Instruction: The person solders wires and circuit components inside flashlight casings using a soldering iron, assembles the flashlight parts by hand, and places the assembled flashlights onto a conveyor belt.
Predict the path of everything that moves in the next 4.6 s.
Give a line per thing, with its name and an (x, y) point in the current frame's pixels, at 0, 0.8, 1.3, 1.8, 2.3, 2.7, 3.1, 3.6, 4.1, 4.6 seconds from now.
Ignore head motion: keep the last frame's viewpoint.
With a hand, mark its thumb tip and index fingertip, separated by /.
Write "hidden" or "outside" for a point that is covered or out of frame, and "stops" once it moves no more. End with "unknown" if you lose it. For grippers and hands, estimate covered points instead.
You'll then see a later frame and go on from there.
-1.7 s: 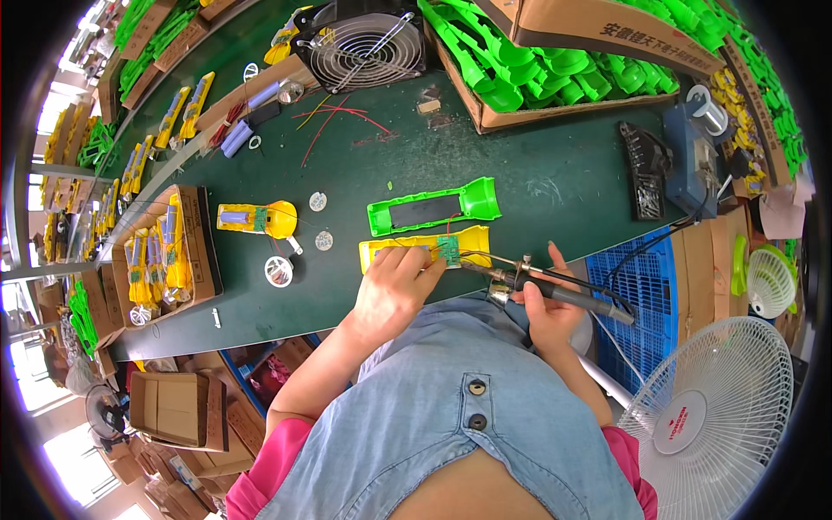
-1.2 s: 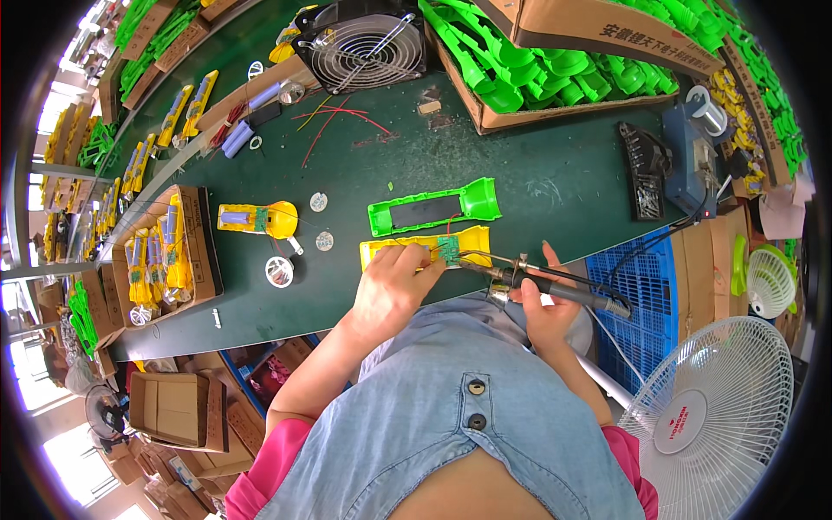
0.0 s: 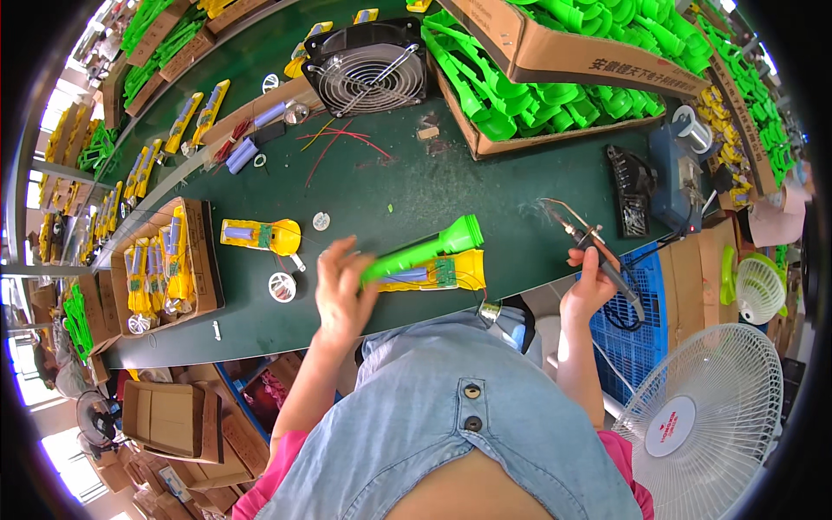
soldering iron: (598, 257) (626, 249) (640, 244) (674, 218) (645, 235) (640, 233) (648, 252) (549, 262) (516, 237) (508, 278)
green flashlight shell with solar panel: (422, 251) (283, 38) (287, 33) (293, 27) (293, 27) (303, 6) (359, 102) (452, 236) (455, 231) (449, 256)
yellow flashlight shell with battery and circuit: (426, 273) (296, 37) (304, 23) (304, 23) (304, 23) (313, 10) (376, 136) (439, 286) (439, 289) (430, 290)
yellow flashlight shell with battery and circuit: (307, 48) (307, 48) (293, 32) (288, 184) (319, 215) stops
left hand: (377, 272)/(371, 255) (295, 56)/(272, 52) (293, 38)/(304, 27) (284, 204)/(297, 182) (294, 46)/(282, 43) (314, 27)/(289, 26) (323, 174)/(278, 133) (413, 230)/(402, 210) (472, 276)/(479, 265) (459, 267)/(464, 262)
right hand: (593, 250)/(598, 239) (616, 236)/(621, 228) (639, 243)/(644, 234) (672, 218)/(685, 201) (645, 236)/(652, 227) (635, 227)/(641, 219) (644, 250)/(650, 242) (534, 260)/(542, 244) (508, 242)/(506, 214) (496, 291)/(499, 257)

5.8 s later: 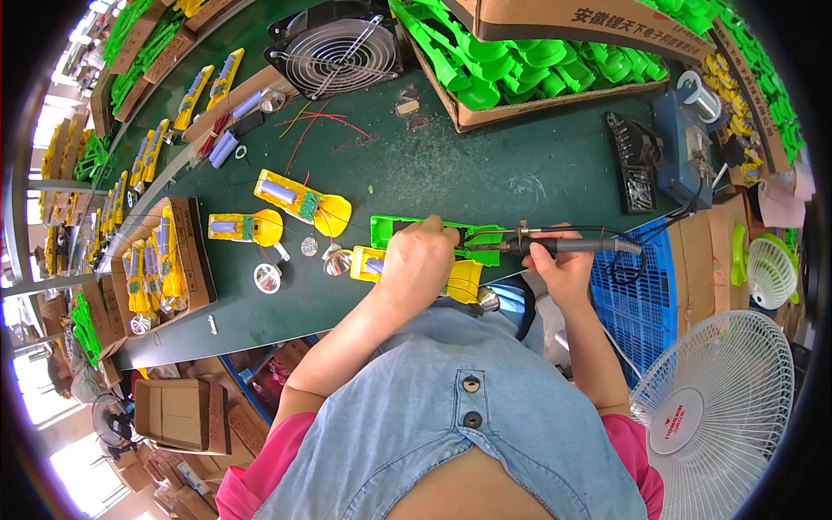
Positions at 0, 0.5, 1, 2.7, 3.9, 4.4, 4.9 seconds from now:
soldering iron: (546, 244) (552, 273) (490, 267) (504, 259) (604, 230) (613, 218) (709, 164)
green flashlight shell with solar panel: (439, 238) (437, 238) (438, 236) (435, 232) outside outside outside
yellow flashlight shell with battery and circuit: (417, 272) (417, 272) (417, 272) (417, 272) outside outside outside
yellow flashlight shell with battery and circuit: (225, 78) (225, 78) (225, 78) (225, 78) (225, 78) (268, 69) (192, 65)
left hand: (449, 245)/(451, 244) (447, 244)/(449, 244) (448, 244)/(451, 242) (395, 285)/(408, 206) (295, 9)/(266, 2) (285, 30)/(263, 46) (193, 33)/(174, 26)
right hand: (533, 247)/(536, 236) (538, 279)/(548, 258) (460, 310)/(487, 244) (472, 298)/(499, 236) (577, 239)/(606, 212) (592, 222)/(616, 204) (702, 170)/(721, 151)

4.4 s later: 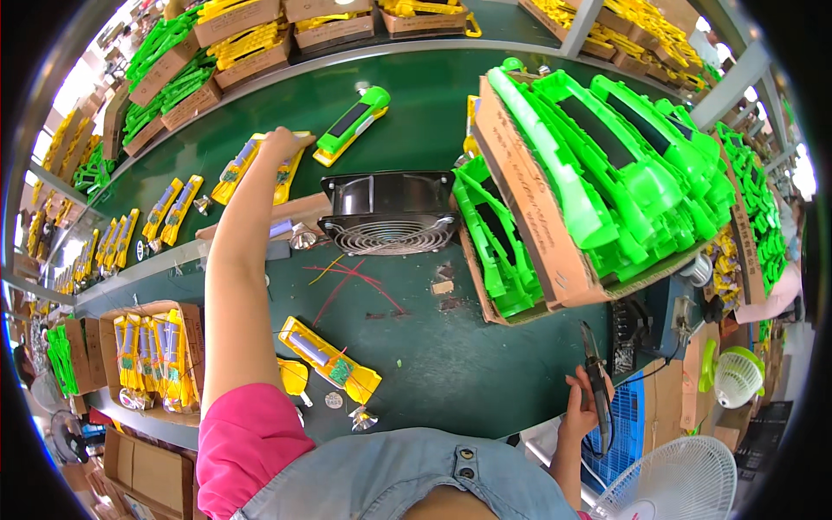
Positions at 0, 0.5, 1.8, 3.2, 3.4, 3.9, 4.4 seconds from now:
soldering iron: (597, 381) (684, 369) (572, 401) (515, 403) (524, 403) (543, 413) (544, 410)
yellow flashlight shell with battery and circuit: (289, 169) (210, 187) (441, 441) stops
green flashlight shell with solar panel: hidden hidden (506, 397) (459, 403) (459, 402) (471, 407) (472, 407)
left hand: (314, 129)/(286, 139) (225, 130)/(204, 107) (470, 447)/(473, 441) (424, 395)/(429, 394) stops
right hand: (579, 385)/(602, 369) (677, 376)/(698, 358) (561, 396)/(576, 384) (504, 403)/(504, 395) (514, 404)/(514, 394) (517, 422)/(531, 400) (515, 420)/(543, 394)

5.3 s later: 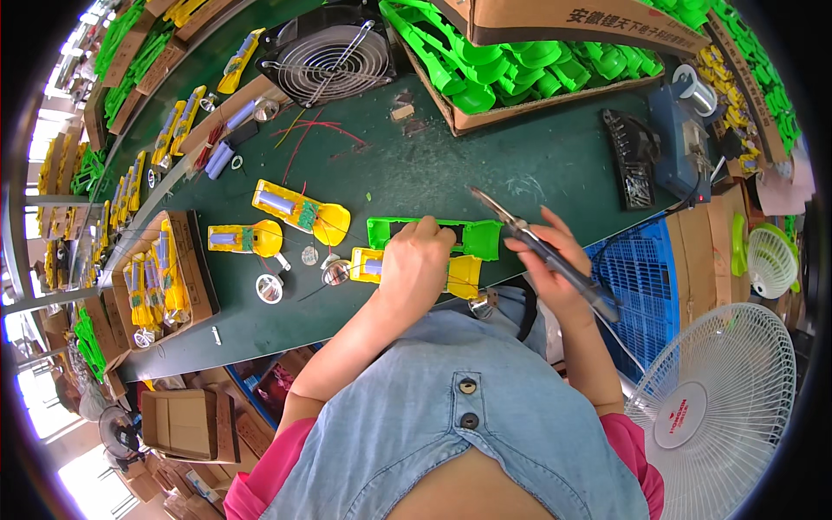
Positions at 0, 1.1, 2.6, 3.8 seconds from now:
soldering iron: (546, 253) (561, 249) (545, 294) (559, 285)
yellow flashlight shell with battery and circuit: (416, 270) (416, 270) (428, 251) (429, 252)
green flashlight shell with solar panel: (434, 237) (435, 235) (438, 207) (438, 207)
left hand: (443, 243)/(450, 241) (443, 238)/(447, 238) (440, 262)/(438, 257) (438, 257)/(435, 252)
right hand: (518, 258)/(529, 230) (543, 252)/(547, 236) (522, 291)/(532, 275) (535, 279)/(545, 264)

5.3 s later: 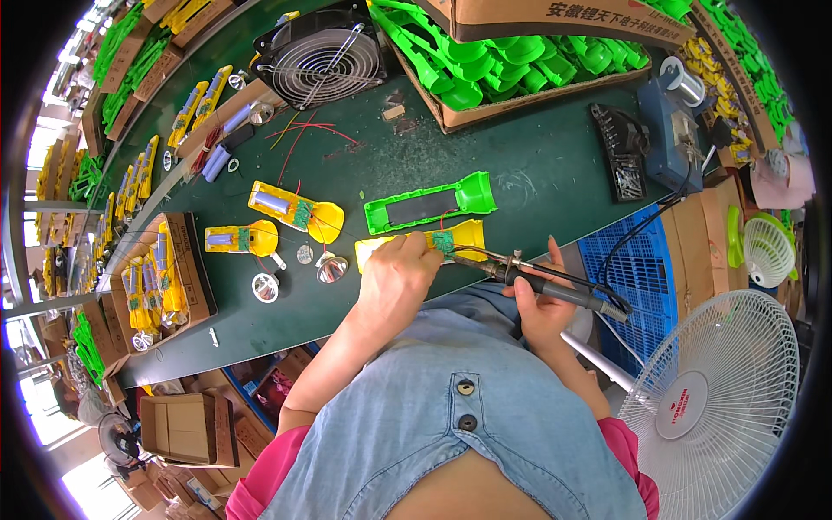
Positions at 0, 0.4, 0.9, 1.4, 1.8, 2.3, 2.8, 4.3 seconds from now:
soldering iron: (539, 285) (539, 281) (574, 264) (615, 246) (638, 225) (643, 218) (681, 206) (548, 238)
yellow flashlight shell with battery and circuit: (421, 246) (420, 245) (424, 246) (421, 257) (335, 154) (266, 14) (277, 10) (277, 10)
green flashlight shell with solar panel: (429, 204) (429, 204) (429, 204) (429, 230) (353, 127) (267, 14) (278, 8) (278, 8)
yellow flashlight shell with battery and circuit: (212, 96) (212, 96) (212, 96) (212, 96) (212, 96) (212, 96) (205, 39) (418, 262)
left hand: (432, 263)/(436, 258) (432, 264)/(434, 261) (423, 250)/(428, 244) (383, 246)/(373, 230) (339, 187)/(305, 156) (288, 39)/(265, 39) (249, 68)/(245, 50) (437, 229)/(439, 218)
right hand: (517, 283)/(524, 264) (519, 278)/(527, 264) (562, 256)/(570, 241) (608, 233)/(609, 224) (626, 210)/(628, 203) (636, 209)/(639, 204) (684, 206)/(689, 198) (530, 236)/(543, 212)

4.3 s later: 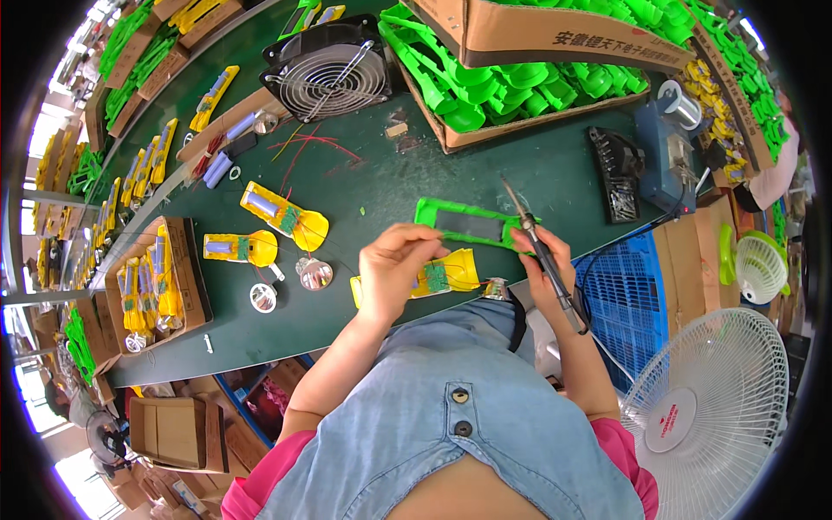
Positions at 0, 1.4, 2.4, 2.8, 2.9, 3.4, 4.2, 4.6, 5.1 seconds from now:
soldering iron: (543, 257) (504, 239) (538, 256) (538, 254) (537, 254) (512, 258) (534, 231) (531, 225) (544, 278)
green flashlight shell with solar panel: (472, 224) (446, 250) (454, 250) (456, 251) (455, 251) (432, 251) (426, 251) stops
left hand: (437, 247)/(439, 236) (403, 250)/(406, 248) (398, 250)/(401, 251) (446, 289)/(462, 279) (451, 295)/(462, 284) (452, 262)/(451, 260) (440, 251)/(440, 253) stops
right hand: (526, 255)/(539, 231) (489, 242)/(488, 235) (512, 274)/(529, 234) (512, 274)/(530, 234) (511, 276)/(529, 234) (489, 275)/(494, 232) (518, 237)/(517, 226) (515, 233)/(515, 224) (527, 269)/(533, 254)

